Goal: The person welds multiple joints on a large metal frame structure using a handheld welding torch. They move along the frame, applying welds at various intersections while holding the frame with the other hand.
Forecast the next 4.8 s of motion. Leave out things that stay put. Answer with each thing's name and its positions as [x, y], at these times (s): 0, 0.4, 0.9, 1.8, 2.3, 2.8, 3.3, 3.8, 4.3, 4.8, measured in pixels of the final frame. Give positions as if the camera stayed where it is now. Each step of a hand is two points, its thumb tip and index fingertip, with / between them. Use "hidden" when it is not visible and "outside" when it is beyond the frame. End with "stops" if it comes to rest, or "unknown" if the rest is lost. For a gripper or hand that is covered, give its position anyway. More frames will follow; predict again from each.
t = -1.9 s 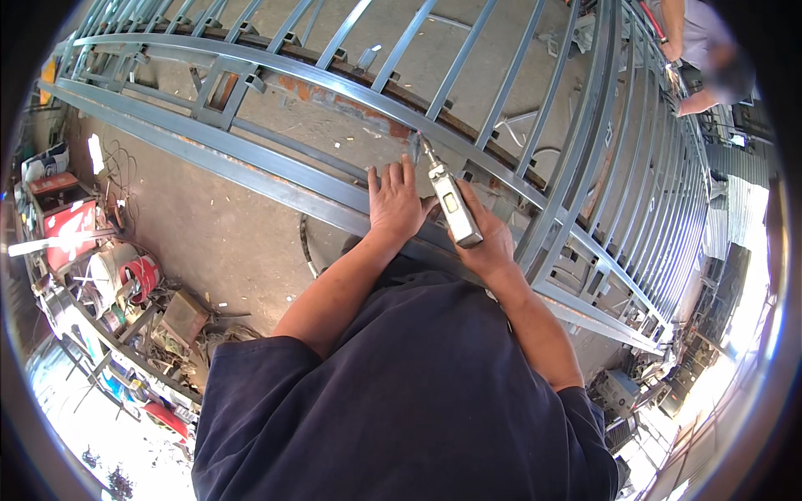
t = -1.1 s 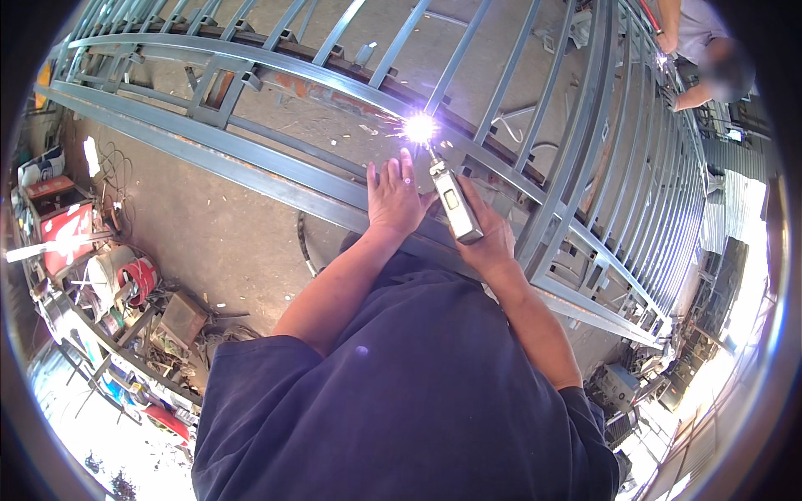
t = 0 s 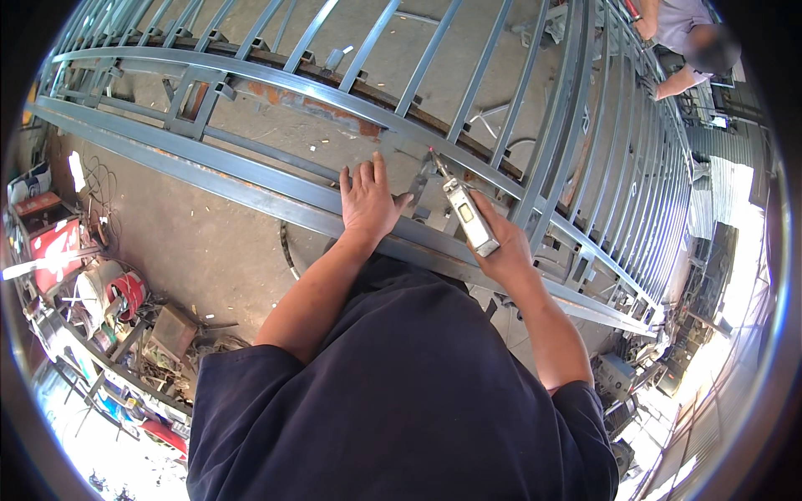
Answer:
silver handheld welding torch: [469, 217] [463, 216] [466, 217] [482, 240] [549, 236] [462, 192] [439, 189] stops
left hand: [406, 195]/[375, 153] [407, 196]/[374, 152] [407, 196]/[374, 152] [403, 196]/[372, 152] [324, 200]/[289, 175] [350, 176]/[332, 161] [369, 176]/[349, 170] [371, 175]/[352, 168] [250, 207]/[234, 217] [270, 230]/[274, 226]
right hand: [471, 245]/[475, 191] [466, 244]/[472, 192] [469, 247]/[475, 191] [486, 264]/[492, 213] [556, 272]/[541, 214] [481, 224]/[454, 199] [456, 215]/[434, 204] stops

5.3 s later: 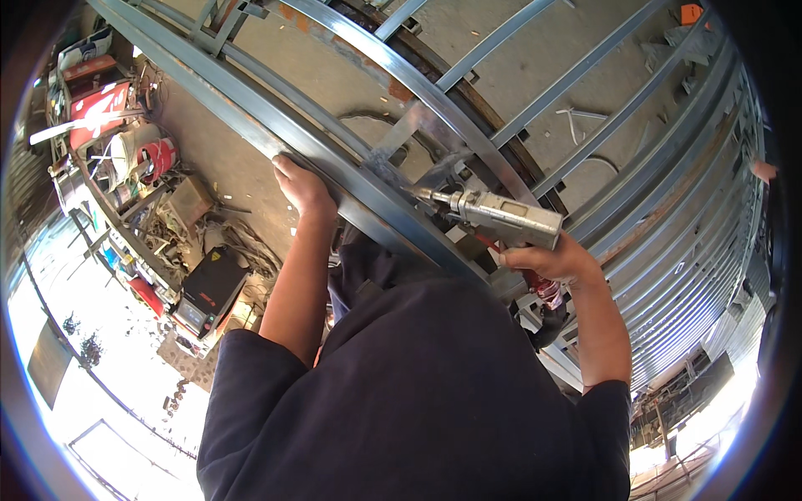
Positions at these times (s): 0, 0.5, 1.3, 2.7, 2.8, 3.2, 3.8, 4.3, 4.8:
silver handheld welding torch: [504, 217] [497, 230] [498, 232] [553, 337] [537, 335] [498, 298] [497, 280] stops
left hand: [274, 158]/[283, 154] [273, 158]/[281, 153] [273, 156]/[282, 151] [474, 170]/[483, 147] [499, 181]/[514, 160] [499, 181]/[508, 158] [496, 178]/[500, 163] stops
right hand: [503, 261]/[495, 221] [499, 270]/[491, 231] [499, 273]/[491, 233] [531, 352]/[548, 326] [513, 347]/[544, 325] [473, 304]/[515, 299] [471, 275]/[514, 286] [473, 273]/[516, 282] [478, 271]/[520, 283]

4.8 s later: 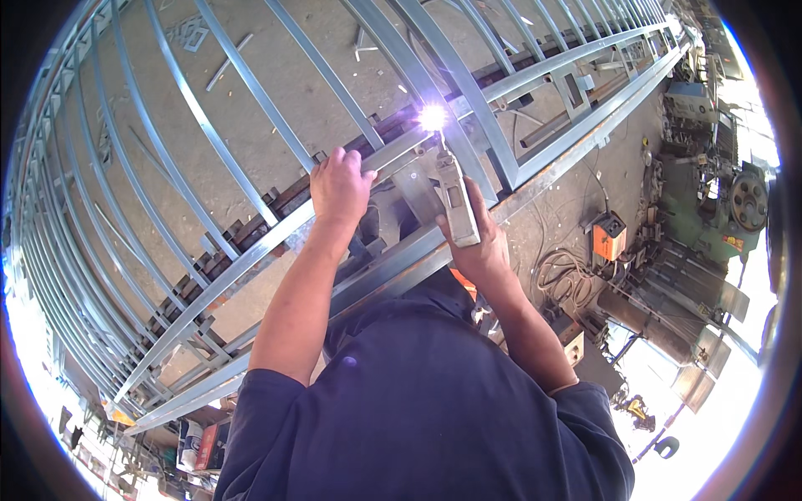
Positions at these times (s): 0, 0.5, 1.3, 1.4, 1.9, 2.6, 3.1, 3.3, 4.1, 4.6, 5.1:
silver handheld welding torch: [456, 197] [458, 200] [460, 206] [461, 208] [459, 211] [452, 206] [510, 246] [551, 233] [552, 190] [572, 132] [558, 105]
left hand: [370, 172]/[356, 167] [371, 172]/[357, 168] [371, 173]/[357, 167] [370, 172]/[356, 166] [369, 174]/[354, 167] [363, 172]/[347, 164] [368, 167]/[355, 156] [435, 188]/[419, 174] [450, 186]/[424, 183] [452, 196]/[421, 189] [451, 195]/[419, 205]
right hand: [439, 221]/[468, 177] [444, 222]/[469, 178] [448, 231]/[472, 187] [448, 232]/[474, 188] [446, 235]/[473, 192] [441, 234]/[468, 191] [491, 268]/[523, 227] [529, 254]/[560, 220] [551, 219]/[552, 185] [567, 158]/[570, 125] [560, 122]/[551, 108]

